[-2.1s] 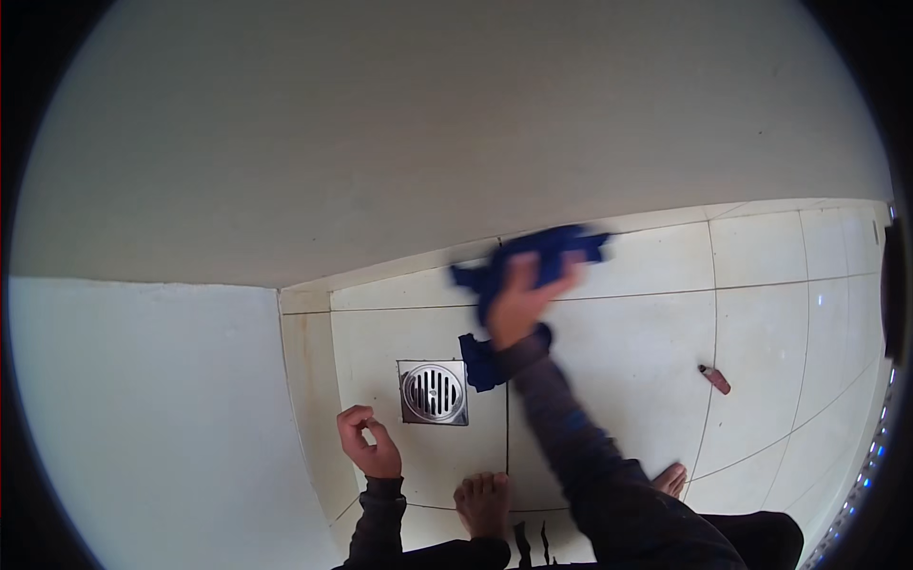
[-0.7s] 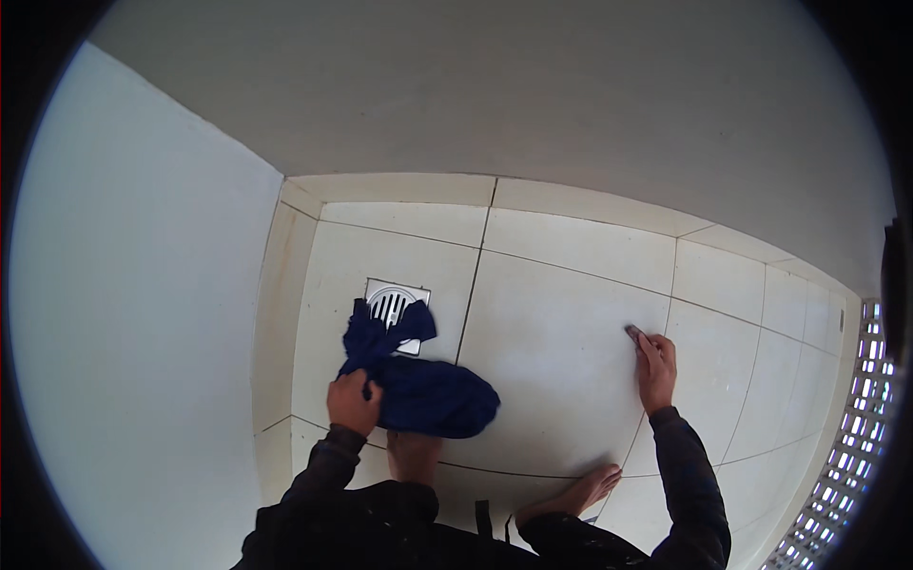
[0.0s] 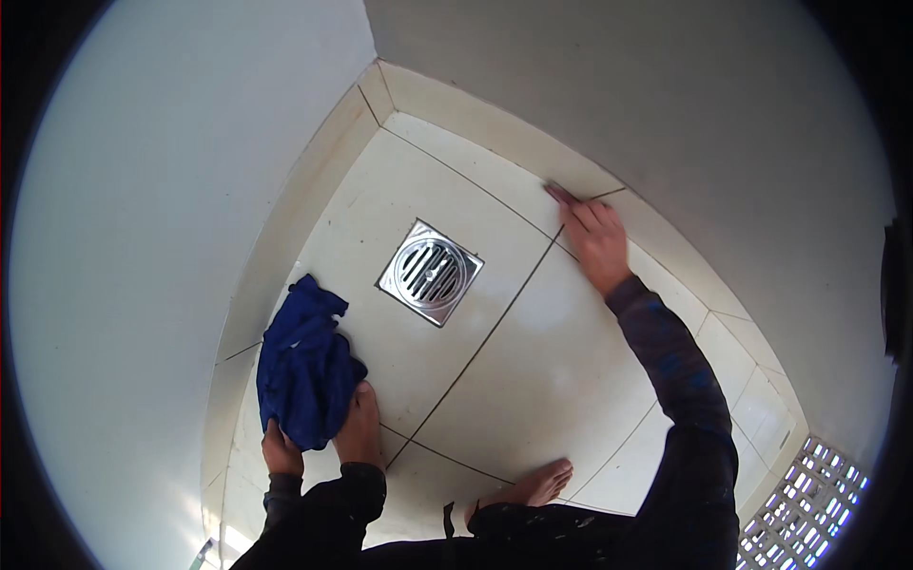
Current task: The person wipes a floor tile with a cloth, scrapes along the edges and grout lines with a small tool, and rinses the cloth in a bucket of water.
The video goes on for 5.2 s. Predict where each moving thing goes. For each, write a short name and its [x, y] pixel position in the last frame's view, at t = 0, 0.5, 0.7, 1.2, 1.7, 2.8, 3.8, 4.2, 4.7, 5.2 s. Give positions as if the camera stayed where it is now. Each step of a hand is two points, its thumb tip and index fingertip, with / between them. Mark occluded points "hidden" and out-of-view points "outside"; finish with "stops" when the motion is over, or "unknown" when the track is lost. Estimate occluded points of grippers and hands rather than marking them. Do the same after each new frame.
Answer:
dark blue cloth: [307, 370] [316, 366] [303, 370] [312, 368] [301, 352] [314, 380] [341, 379] [324, 431] [311, 478] [329, 476]
small red-handled scraper: [562, 198] [519, 170] [507, 169] [563, 201] [569, 204] [581, 212] [326, 226] [282, 339] [263, 392] hidden
left hand: [281, 426]/[278, 421] [297, 423]/[289, 412] [284, 428]/[275, 418] [290, 425]/[284, 421] [275, 408]/[273, 403] [284, 415]/[277, 408] [381, 426]/[340, 403] [358, 467]/[325, 456] [331, 505]/[304, 501] [386, 511]/[378, 497]
right hand: [571, 232]/[566, 212] [531, 205]/[526, 186] [520, 204]/[516, 185] [578, 232]/[569, 209] [582, 229]/[571, 212] [601, 235]/[583, 218] [371, 216]/[350, 189] [331, 285]/[304, 279] [302, 330]/[287, 319] [319, 443]/[312, 428]

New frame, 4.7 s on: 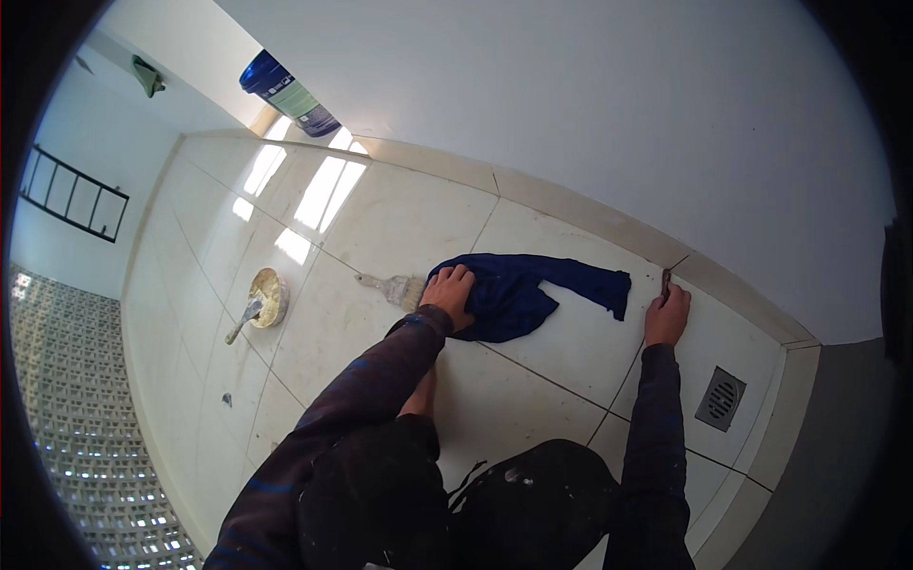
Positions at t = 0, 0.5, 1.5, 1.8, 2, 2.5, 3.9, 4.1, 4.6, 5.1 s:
dark blue cloth: [506, 295] [542, 327] [586, 359] [493, 259] [430, 219] [409, 210] [494, 248] [425, 213] [316, 172] [265, 247]
small red-handled scraper: [665, 285] hidden hidden [617, 420] [617, 420] hidden hidden hidden hidden hidden
worn paintbrush: [395, 289] [395, 289] [395, 289] [395, 289] [395, 289] [395, 289] [313, 298] [278, 285] [231, 352] [228, 349]
bowl of filler with putty knife: [267, 298] [267, 298] [267, 298] [267, 298] [267, 298] [267, 298] [266, 297] [242, 303] [213, 373] [210, 376]
left hand: [468, 314]/[471, 282] [510, 389]/[544, 386] [569, 375]/[582, 372] [463, 248]/[481, 226] [400, 216]/[409, 192] [395, 226]/[402, 205] [327, 318]/[307, 301] [293, 298]/[275, 288] [241, 362]/[228, 353] [239, 360]/[220, 360]
right hand: [663, 299]/[670, 285] [563, 312]/[575, 304] [660, 305]/[685, 293] [558, 253]/[576, 235] [470, 228]/[491, 207] [462, 198]/[479, 191] [491, 230]/[519, 202] [422, 196]/[438, 176] [307, 156]/[313, 143] [260, 260]/[252, 241]

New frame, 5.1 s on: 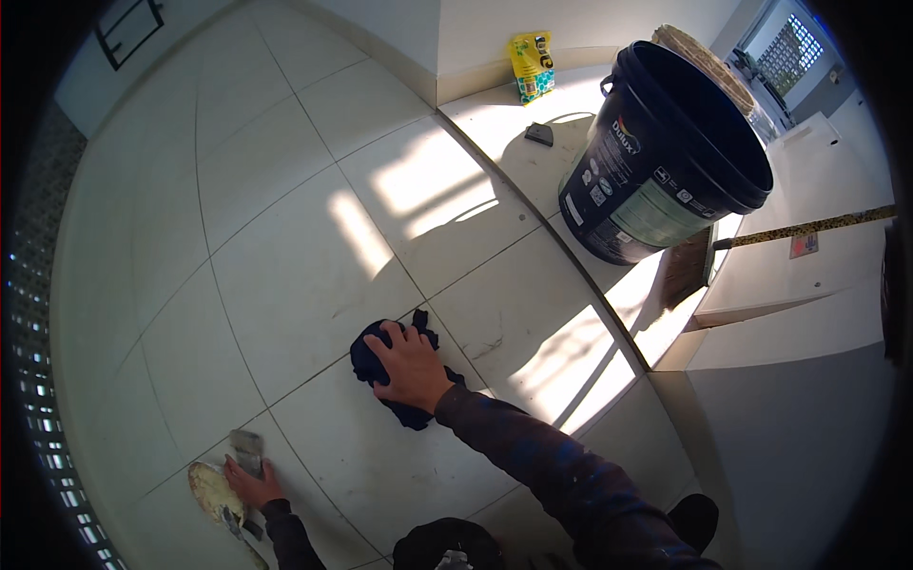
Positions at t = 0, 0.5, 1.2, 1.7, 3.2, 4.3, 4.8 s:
dark blue cloth: [399, 370] [699, 387] [632, 145] hidden [727, 106] [685, 76] [712, 85]
left hand: [259, 465]/[225, 455] [402, 345]/[358, 319] [428, 371]/[345, 336] [442, 370]/[355, 342] [700, 126]/[712, 85] [697, 73]/[670, 52] [703, 28]/[722, 68]
right hand: [379, 386]/[372, 339] [730, 355]/[702, 310] [615, 158]/[609, 144] [610, 190]/[600, 178] [730, 84]/[710, 86] [679, 94]/[682, 103] [715, 100]/[689, 97]

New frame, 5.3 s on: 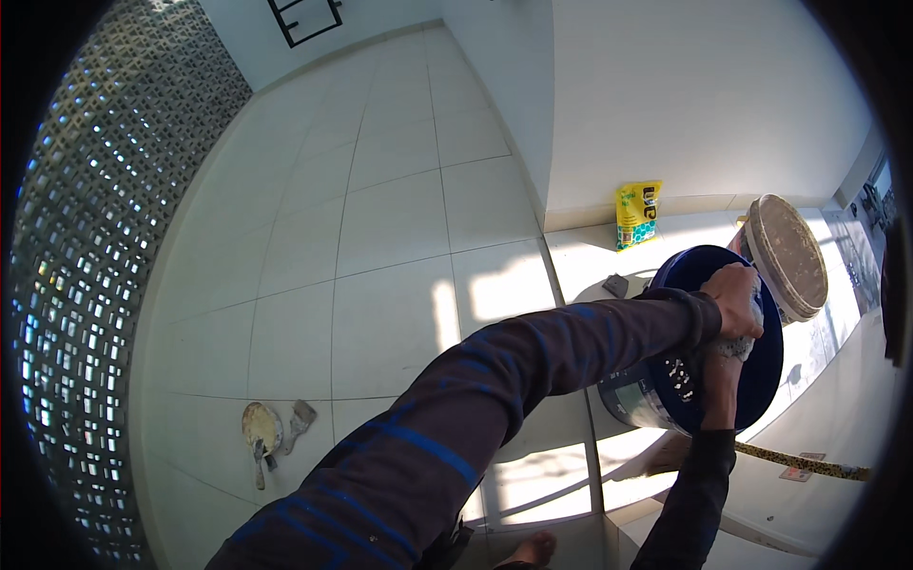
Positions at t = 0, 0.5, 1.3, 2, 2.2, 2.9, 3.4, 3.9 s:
dark blue cloth: [739, 321] [740, 311] outside outside outside outside outside outside
left hand: [754, 333]/[752, 293] [756, 319]/[746, 278] outside outside outside outside outside outside
right hand: [704, 327]/[717, 315] [705, 336]/[743, 311] outside outside outside outside outside outside

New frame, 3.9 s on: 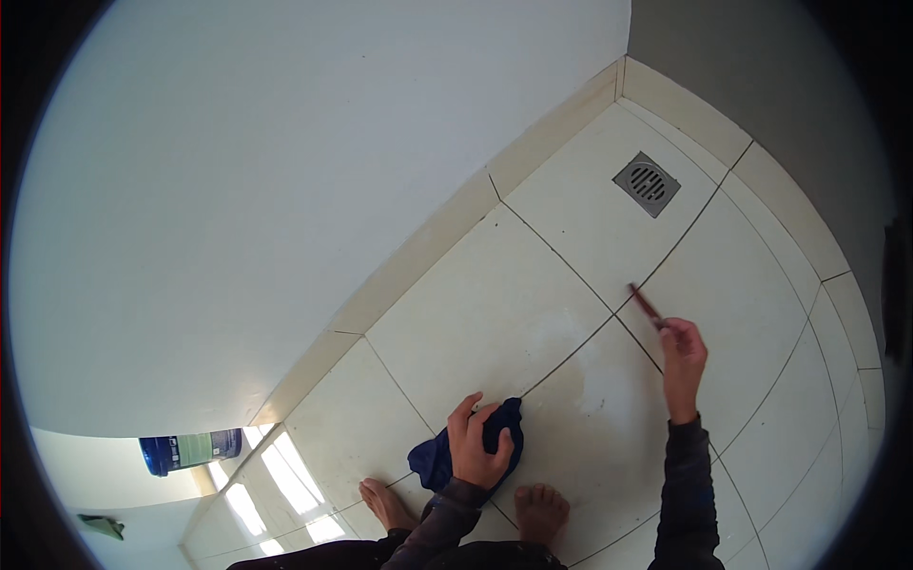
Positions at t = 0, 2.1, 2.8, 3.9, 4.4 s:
small red-handled scraper: [646, 306] [535, 356] [543, 306] [508, 231] [506, 223]
left hand: [507, 432]/[494, 406] [525, 376]/[504, 366] [540, 365]/[525, 353] [504, 422]/[509, 409] [506, 422]/[511, 409]
right hand: [665, 331]/[664, 324] [540, 365]/[550, 354] [537, 325]/[544, 313] [481, 257]/[499, 232] [472, 249]/[490, 222]

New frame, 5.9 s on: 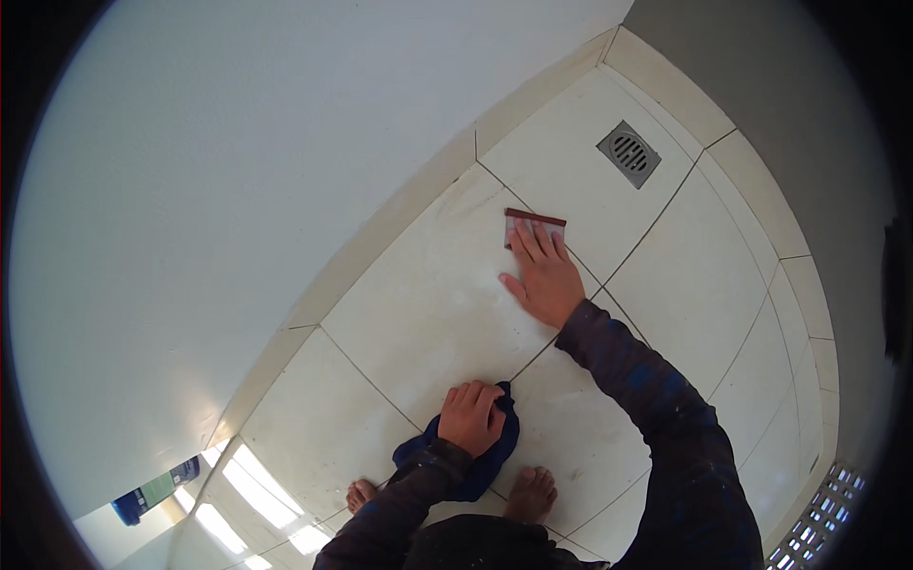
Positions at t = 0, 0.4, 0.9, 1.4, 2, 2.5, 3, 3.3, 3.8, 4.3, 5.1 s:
dark blue cloth: [468, 445] [472, 443] [482, 442] [490, 464] [452, 441] stops
small red-handled scraper: [535, 225] [475, 185] [505, 181] [441, 240] [467, 203] [454, 199] [454, 199] [454, 199] [454, 199] [392, 270] [495, 190]
left hand: [493, 406]/[499, 393] [497, 406]/[502, 393] [498, 409]/[504, 399] [493, 398]/[494, 371] [430, 367]/[433, 352] [433, 365]/[437, 349] [443, 364]/[441, 334] [442, 361]/[438, 332] [431, 352]/[433, 339] [438, 346]/[440, 336] [390, 376]/[388, 371]
right hand: [505, 274]/[516, 234] [467, 212]/[471, 191] [502, 187]/[504, 173] [435, 230]/[449, 216] [460, 207]/[468, 199] [448, 222]/[465, 202] [387, 233]/[405, 171] [393, 226]/[424, 172] [429, 265]/[441, 241] [413, 271]/[406, 254] [498, 200]/[507, 187]

